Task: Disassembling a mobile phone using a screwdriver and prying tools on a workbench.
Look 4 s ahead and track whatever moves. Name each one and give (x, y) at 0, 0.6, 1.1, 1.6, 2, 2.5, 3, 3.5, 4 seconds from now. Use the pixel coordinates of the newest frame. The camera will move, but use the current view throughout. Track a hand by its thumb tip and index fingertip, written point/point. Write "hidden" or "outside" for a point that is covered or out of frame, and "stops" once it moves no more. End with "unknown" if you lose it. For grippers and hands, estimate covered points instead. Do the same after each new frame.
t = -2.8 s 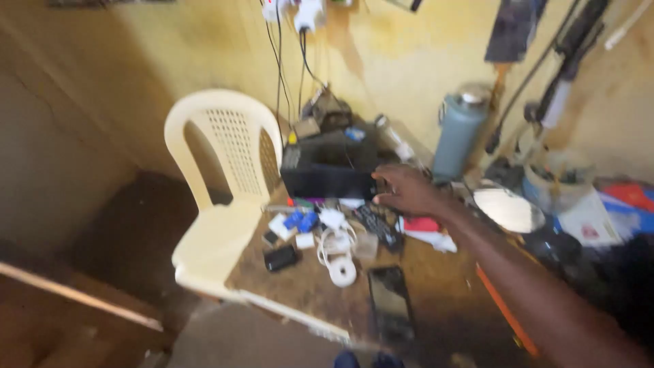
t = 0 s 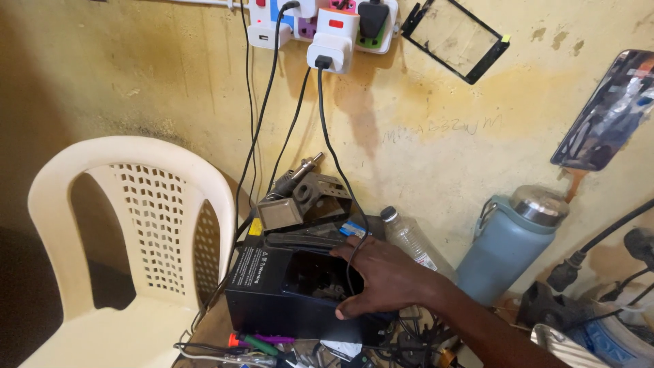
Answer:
right hand: (338, 315)/(332, 251) (341, 321)/(332, 253) outside/(503, 359) outside outside outside outside outside outside

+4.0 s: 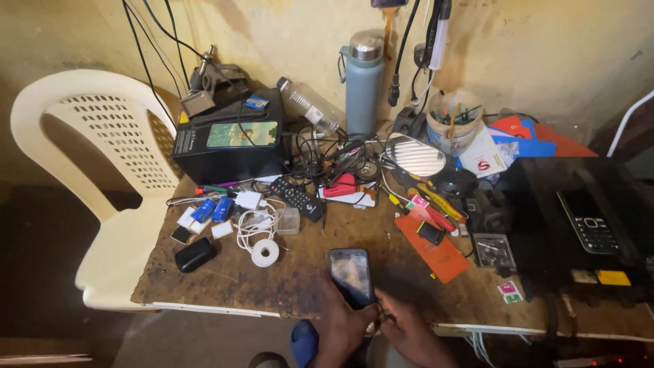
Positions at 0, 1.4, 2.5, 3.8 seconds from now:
black smartphone: (353, 282) (362, 282) (344, 280) (334, 287)
left hand: (377, 308)/(336, 270) (382, 309)/(337, 274) (365, 294)/(338, 278) (333, 294)/(346, 284)
right hand: (382, 321)/(366, 288) (380, 263)/(373, 257) (370, 326)/(364, 298) (374, 299)/(372, 286)

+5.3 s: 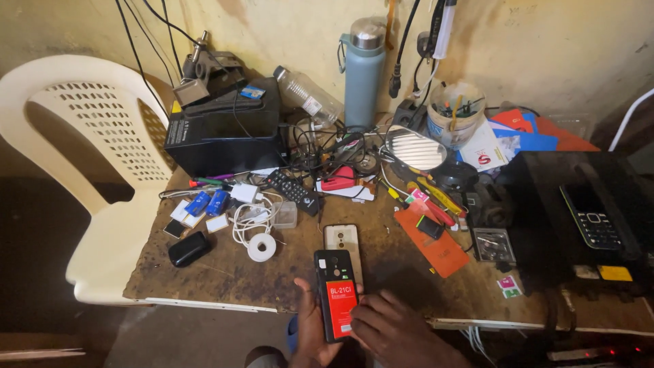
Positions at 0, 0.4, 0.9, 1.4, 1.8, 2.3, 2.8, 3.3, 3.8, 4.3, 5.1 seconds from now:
black smartphone: (336, 293) (339, 293) (335, 289) (331, 293) (327, 300) (324, 302) (341, 303) (342, 301) (344, 310) (337, 306) (351, 308)
red phone battery: (342, 308) (345, 308) (343, 299) (340, 293) (369, 258) (342, 246) (347, 241) stops
white and red SIM card: (322, 263) (325, 264) (317, 261) (313, 268) (304, 275) (303, 278) (327, 279) (339, 278) (337, 282) (332, 274) (338, 290)
green SIM card: (344, 276) (347, 276) (341, 271) (339, 275) (328, 281) (328, 286) (352, 291) (352, 306) (353, 323) (349, 305) (357, 309)
left hand: (296, 280)/(358, 285) (309, 282)/(362, 288) (306, 276)/(358, 285) (305, 281)/(352, 278) (298, 291)/(347, 286) (295, 293)/(346, 294) (320, 288)/(344, 283) (327, 285)/(362, 286) (327, 299)/(343, 284) (323, 286)/(360, 293) (342, 289)/(347, 287)
right hand: (350, 331)/(357, 327) (357, 332)/(357, 324) (342, 337)/(346, 340) (350, 321)/(345, 314) (377, 265)/(379, 246) (350, 270)/(348, 255) (361, 276)/(354, 270) (341, 278)/(330, 273) (337, 289)/(332, 285) (334, 268)/(331, 260) (349, 284)/(345, 276)

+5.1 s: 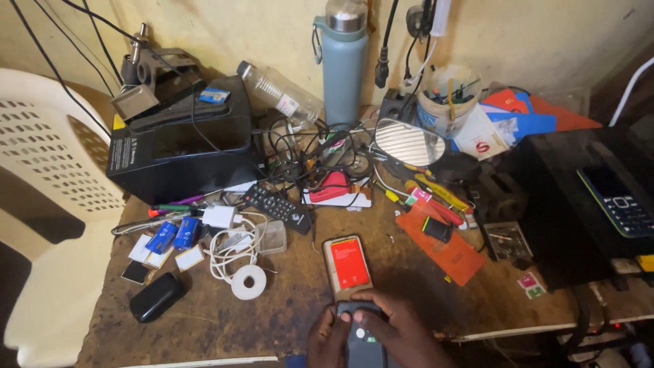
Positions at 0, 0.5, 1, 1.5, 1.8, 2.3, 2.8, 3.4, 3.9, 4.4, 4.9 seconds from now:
black smartphone: (363, 337) (363, 336) (367, 331) (394, 322) (393, 320) (361, 313) (364, 317) (360, 314) (357, 314) (355, 313) (347, 306)
white and red SIM card: (344, 318) (344, 316) (340, 310) (339, 289) (338, 277) (337, 257) stops
green SIM card: (371, 338) (372, 335) (375, 330) (406, 310) (404, 309) (366, 299) hidden hidden (363, 299) (365, 307) (367, 314)
left hand: (348, 314)/(354, 310) (341, 310)/(357, 314) (342, 308)/(344, 318) (339, 257)/(343, 258) (340, 256)/(338, 266) (353, 298)/(350, 287) (356, 310)/(355, 297) (338, 304)/(348, 294) (336, 301)/(344, 291) (334, 300)/(339, 288) (335, 294)/(332, 283)
right hand: (358, 312)/(351, 301) (360, 307)/(352, 297) (364, 300)/(353, 292) (401, 283)/(393, 273) (398, 282)/(389, 273) (377, 287)/(371, 278) (370, 300)/(372, 298) (364, 299)/(359, 293) (360, 300)/(353, 290) (360, 296)/(352, 288) (376, 284)/(358, 280)

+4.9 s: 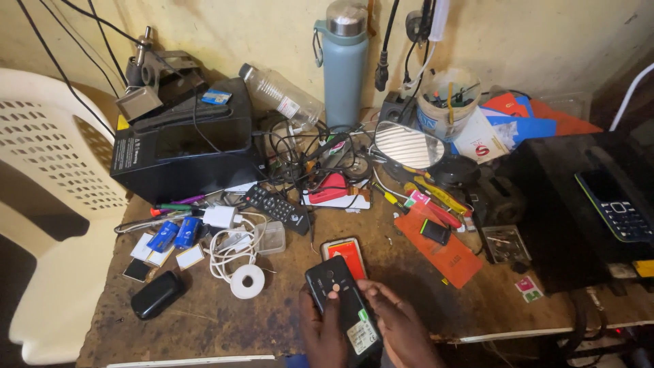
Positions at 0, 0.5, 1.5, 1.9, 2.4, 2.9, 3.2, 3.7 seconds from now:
black smartphone: (343, 307) (339, 280) (312, 321) (313, 321) (314, 322) (326, 323) (355, 327) (358, 336)
green SIM card: (363, 315) (355, 295) (341, 259) (339, 260) (332, 261) stops
yellow and black screwdriver: (391, 198) (391, 198) (391, 198) (391, 198) (391, 198) (413, 199) (427, 296) (375, 320)
left hand: (331, 294)/(329, 283) (350, 272)/(324, 247) (286, 308)/(332, 295) (289, 308)/(335, 297) (285, 311)/(336, 293) (293, 310)/(342, 291) (320, 313)/(349, 275) (324, 307)/(357, 288)
right hand: (372, 285)/(355, 281) (356, 294)/(347, 301) (363, 263)/(347, 255) (352, 273)/(341, 257) (399, 236)/(389, 235) (424, 206)/(430, 201) (444, 298)/(453, 283) (384, 328)/(380, 311)

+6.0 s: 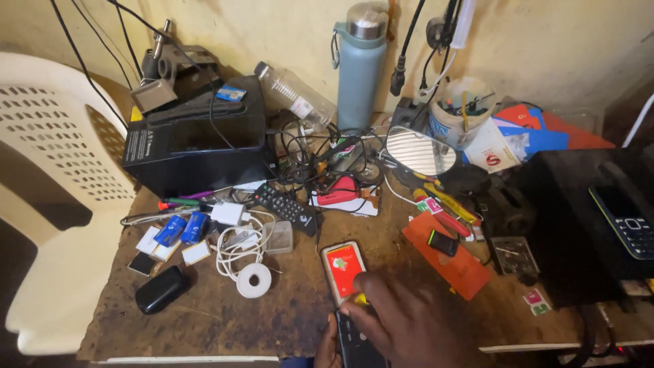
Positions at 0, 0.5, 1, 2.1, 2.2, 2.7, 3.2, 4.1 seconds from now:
yellow and black screwdriver: (361, 298) (365, 303) (386, 300) (396, 323) (390, 323) (376, 320) (362, 308) (359, 311)
right hand: (353, 315)/(362, 302) (354, 315)/(362, 300) (389, 303)/(396, 297) (397, 328)/(397, 318) (390, 330)/(391, 321) (371, 325)/(376, 317) (365, 318)/(361, 312) (358, 322)/(356, 310)

